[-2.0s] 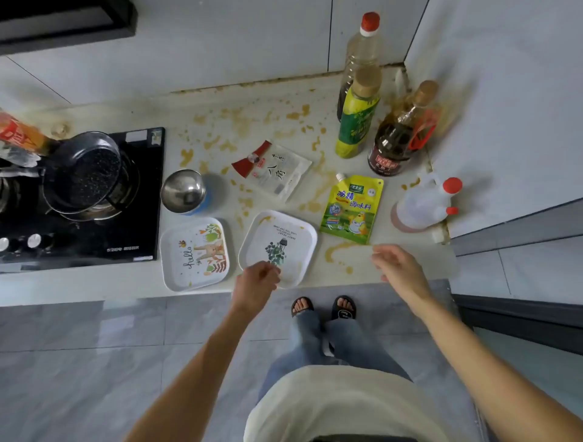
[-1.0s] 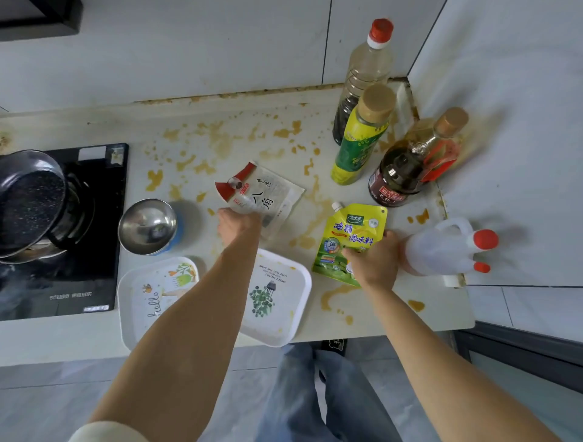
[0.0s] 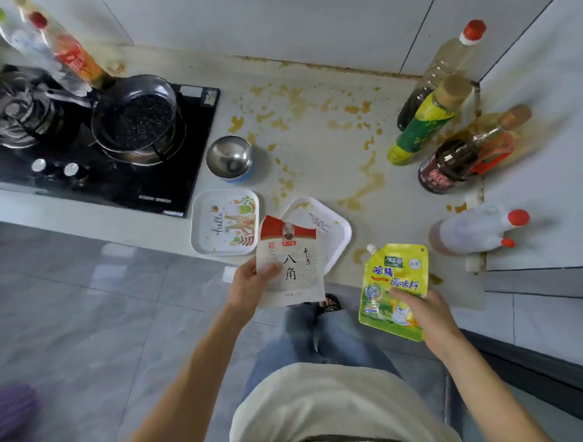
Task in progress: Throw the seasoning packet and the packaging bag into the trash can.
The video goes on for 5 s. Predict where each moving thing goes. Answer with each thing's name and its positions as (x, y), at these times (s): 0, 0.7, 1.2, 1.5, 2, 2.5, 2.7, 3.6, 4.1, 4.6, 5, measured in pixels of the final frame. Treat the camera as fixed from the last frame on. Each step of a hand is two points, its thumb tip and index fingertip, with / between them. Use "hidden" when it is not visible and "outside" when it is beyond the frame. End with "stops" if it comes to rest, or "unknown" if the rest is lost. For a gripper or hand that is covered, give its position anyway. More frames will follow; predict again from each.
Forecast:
white and red spice bag: (290, 262) (218, 416) outside outside outside outside outside outside outside outside outside
yellow-green seasoning pouch: (394, 290) (283, 297) (192, 341) (171, 327) (43, 358) outside outside outside outside outside outside
left hand: (279, 267)/(280, 260) (215, 431)/(215, 425) outside outside outside outside outside outside outside outside outside
right hand: (389, 293)/(390, 287) (280, 310)/(276, 306) (180, 359)/(176, 363) (155, 345)/(151, 351) (6, 385)/(7, 383) outside outside outside outside outside outside

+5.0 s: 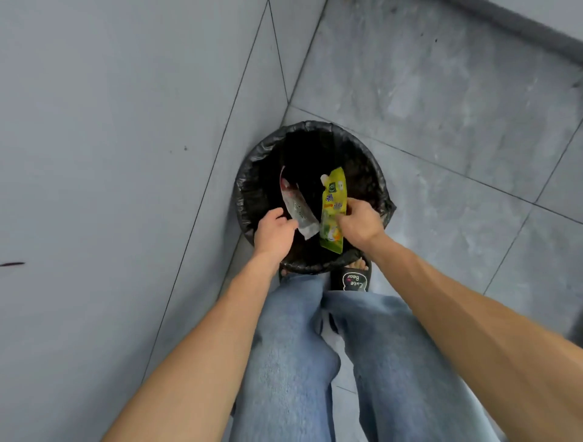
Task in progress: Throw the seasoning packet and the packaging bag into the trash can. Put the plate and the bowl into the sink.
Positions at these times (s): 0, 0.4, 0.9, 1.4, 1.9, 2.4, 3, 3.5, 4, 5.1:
left hand: (294, 223)/(284, 211) (277, 265)/(283, 253) outside unknown
right hand: (339, 216)/(333, 214) (392, 265)/(381, 254) unknown

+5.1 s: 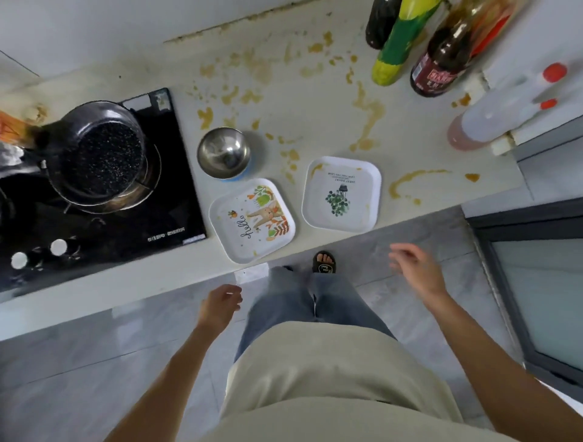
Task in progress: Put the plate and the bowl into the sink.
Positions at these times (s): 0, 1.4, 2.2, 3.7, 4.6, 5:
white hello rabbit plate: (252, 221) (243, 215) (309, 205) (325, 213) (228, 281) (175, 353)
white plate with plant print: (342, 194) (338, 207) (354, 197) hidden hidden hidden
steel bowl with blue outside: (224, 153) (224, 153) (224, 153) (215, 208) (230, 415) outside
left hand: (232, 298)/(241, 296) (204, 230)/(214, 237) (264, 203)/(272, 216) (212, 227)/(211, 220) (247, 432)/(246, 422) outside
right hand: (394, 254)/(388, 249) (374, 197)/(367, 212) (336, 198)/(340, 202) (353, 214)/(343, 209) (241, 259)/(237, 265) (176, 325)/(172, 337)

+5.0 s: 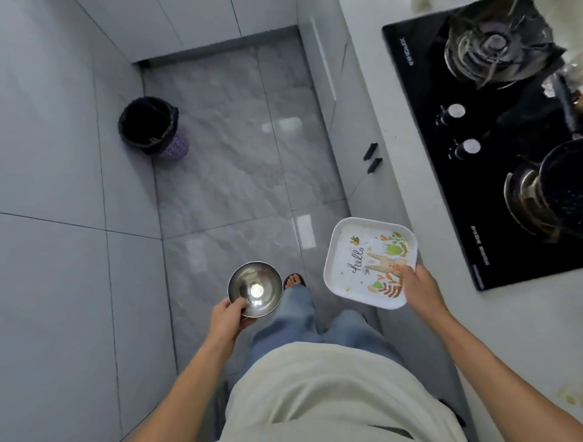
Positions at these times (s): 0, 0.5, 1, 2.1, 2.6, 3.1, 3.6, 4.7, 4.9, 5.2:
white hello rabbit plate: (371, 262) (362, 204) (298, 95) outside outside outside outside outside outside outside
steel bowl with blue outside: (255, 289) (238, 188) (201, 162) (161, 5) outside outside outside outside outside outside
left hand: (245, 306)/(248, 305) (230, 209)/(233, 206) (200, 185)/(200, 182) (156, 23)/(157, 22) outside outside outside outside outside outside
right hand: (403, 268)/(391, 264) (387, 201)/(378, 197) (317, 77)/(308, 80) outside outside outside outside outside outside outside

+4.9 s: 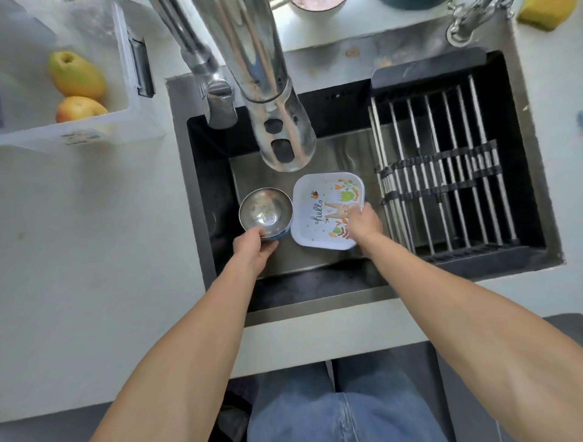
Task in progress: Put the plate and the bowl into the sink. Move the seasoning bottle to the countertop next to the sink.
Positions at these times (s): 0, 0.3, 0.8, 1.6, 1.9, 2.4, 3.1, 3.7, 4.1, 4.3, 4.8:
left hand: (266, 236)/(264, 230) (268, 230)/(266, 224) (267, 245)/(270, 246) (276, 353)/(284, 353) (301, 364)/(303, 371) outside outside outside outside outside outside
right hand: (359, 205)/(354, 210) (362, 210)/(366, 210) (348, 226)/(350, 217) (442, 346)/(428, 345) (431, 441)/(419, 437) outside outside outside outside outside outside

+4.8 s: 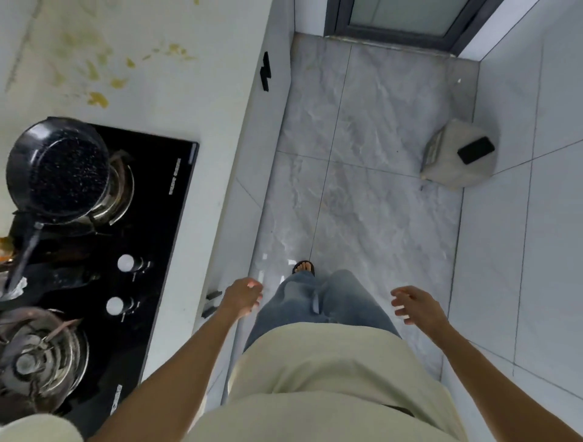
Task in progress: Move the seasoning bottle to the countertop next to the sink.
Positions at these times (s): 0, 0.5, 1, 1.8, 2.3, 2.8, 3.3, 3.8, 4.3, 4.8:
dark sauce bottle with orange handle: hidden outside outside outside outside outside outside outside outside (290, 71)
left hand: (258, 292)/(258, 296) (279, 187)/(278, 194) (257, 173)/(260, 180) (272, 36)/(279, 39) outside outside outside outside outside (317, 14)/(287, 39)
right hand: (399, 297)/(393, 299) (411, 221)/(408, 226) (369, 70)/(363, 79) (384, 21)/(383, 29) outside outside outside outside outside outside

